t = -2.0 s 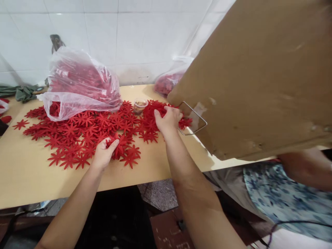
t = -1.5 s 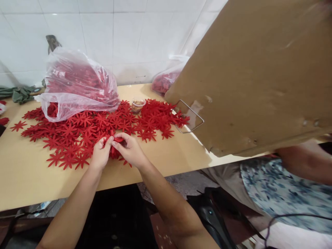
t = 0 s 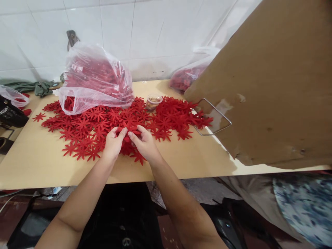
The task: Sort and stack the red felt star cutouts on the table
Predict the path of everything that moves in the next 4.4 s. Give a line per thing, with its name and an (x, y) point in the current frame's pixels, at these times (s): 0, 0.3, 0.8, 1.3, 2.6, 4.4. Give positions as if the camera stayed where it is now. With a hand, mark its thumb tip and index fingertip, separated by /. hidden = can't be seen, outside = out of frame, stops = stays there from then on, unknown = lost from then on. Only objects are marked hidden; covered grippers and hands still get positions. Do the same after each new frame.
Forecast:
small stack of red felt stars: (127, 131) (129, 133) (124, 129) (120, 130) hidden hidden
left hand: (128, 128)/(125, 132) (130, 128)/(127, 134) (126, 127)/(124, 130) (127, 135)/(127, 126) (119, 137)/(123, 133) (106, 121)/(117, 119)
right hand: (127, 132)/(130, 132) (131, 127)/(132, 133) (138, 122)/(138, 128) (171, 106)/(184, 100) (134, 136)/(133, 134) (112, 136)/(111, 124)

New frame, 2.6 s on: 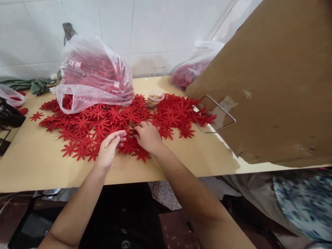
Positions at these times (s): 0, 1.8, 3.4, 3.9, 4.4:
left hand: (120, 137)/(125, 132) (107, 121)/(118, 118) (108, 121)/(121, 121) (109, 119)/(125, 110) unknown
right hand: (135, 135)/(134, 132) (113, 136)/(112, 123) (121, 120)/(112, 122) (118, 114)/(115, 100) (128, 112)/(119, 105)

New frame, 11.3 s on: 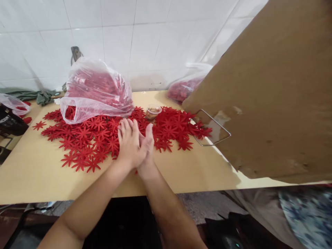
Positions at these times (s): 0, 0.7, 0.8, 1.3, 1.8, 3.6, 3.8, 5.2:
clear plastic cup: (153, 112) (153, 112) (153, 112) (153, 112) (147, 113) hidden (214, 148) hidden
small stack of red felt stars: hidden (128, 133) (127, 134) (114, 134) (121, 135) (125, 136) (125, 136) (133, 140)
left hand: (148, 136)/(133, 120) (131, 137)/(124, 125) (132, 139)/(125, 127) (117, 134)/(114, 131) (126, 135)/(124, 131) (128, 136)/(127, 131) (129, 136)/(128, 133) (137, 140)/(138, 136)

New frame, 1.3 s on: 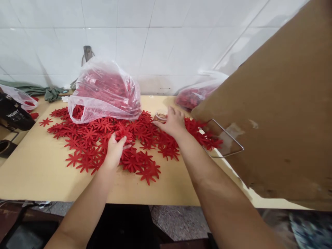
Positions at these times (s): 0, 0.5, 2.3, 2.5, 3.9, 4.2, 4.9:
clear plastic cup: (160, 118) (157, 117) hidden (227, 160) hidden (239, 162) (239, 162)
small stack of red felt stars: (121, 136) (128, 138) (132, 139) (132, 139) (141, 144) stops
left hand: (124, 136)/(121, 134) (133, 138)/(131, 134) (136, 140)/(134, 134) (136, 140)/(135, 137) (146, 145)/(146, 140) (142, 144)/(143, 139) (143, 144)/(143, 139)
right hand: (154, 122)/(167, 108) (151, 118)/(159, 114) unknown

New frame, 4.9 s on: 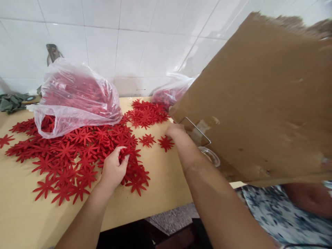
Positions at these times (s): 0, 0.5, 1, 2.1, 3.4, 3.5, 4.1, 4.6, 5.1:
clear plastic cup: (209, 156) (209, 156) (209, 156) (196, 160) (200, 162) stops
small stack of red felt stars: (123, 154) (124, 154) (117, 154) (117, 160) (120, 152) (118, 151) (117, 147) (120, 143) (116, 146)
left hand: (128, 155)/(127, 149) (128, 155)/(128, 149) (125, 151)/(124, 152) (118, 151)/(120, 153) (124, 154)/(122, 147) (120, 152)/(120, 150) (117, 149)/(114, 145) (119, 147)/(118, 149) (116, 148)/(113, 154)
right hand: (167, 133)/(168, 130) (164, 121)/(165, 116) (153, 141)/(155, 137) (188, 155)/(199, 162) (124, 150)/(121, 144) (122, 148)/(120, 146) (120, 146)/(122, 143) (121, 145)/(123, 144) (115, 150)/(118, 148)

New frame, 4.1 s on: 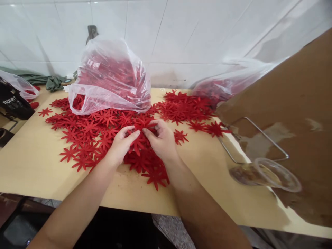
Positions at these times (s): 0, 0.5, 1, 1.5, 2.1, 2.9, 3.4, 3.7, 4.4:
small stack of red felt stars: (140, 130) (144, 127) (139, 128) (141, 128) (137, 129) (127, 125) (138, 130) (133, 128) (131, 129)
left hand: (140, 131)/(137, 128) (143, 130)/(140, 133) (138, 130)/(134, 136) (143, 132)/(140, 134) (135, 129)/(135, 129) (132, 126)/(131, 129) (135, 128)/(133, 133) (137, 129)/(136, 130) (138, 129)/(136, 132)
right hand: (144, 129)/(147, 127) (144, 128)/(147, 128) (138, 131)/(141, 131) (141, 128)/(146, 135) (137, 132)/(139, 129) (161, 119)/(164, 124) (144, 127)/(146, 128) (148, 122)/(151, 128) (150, 122)/(151, 132)

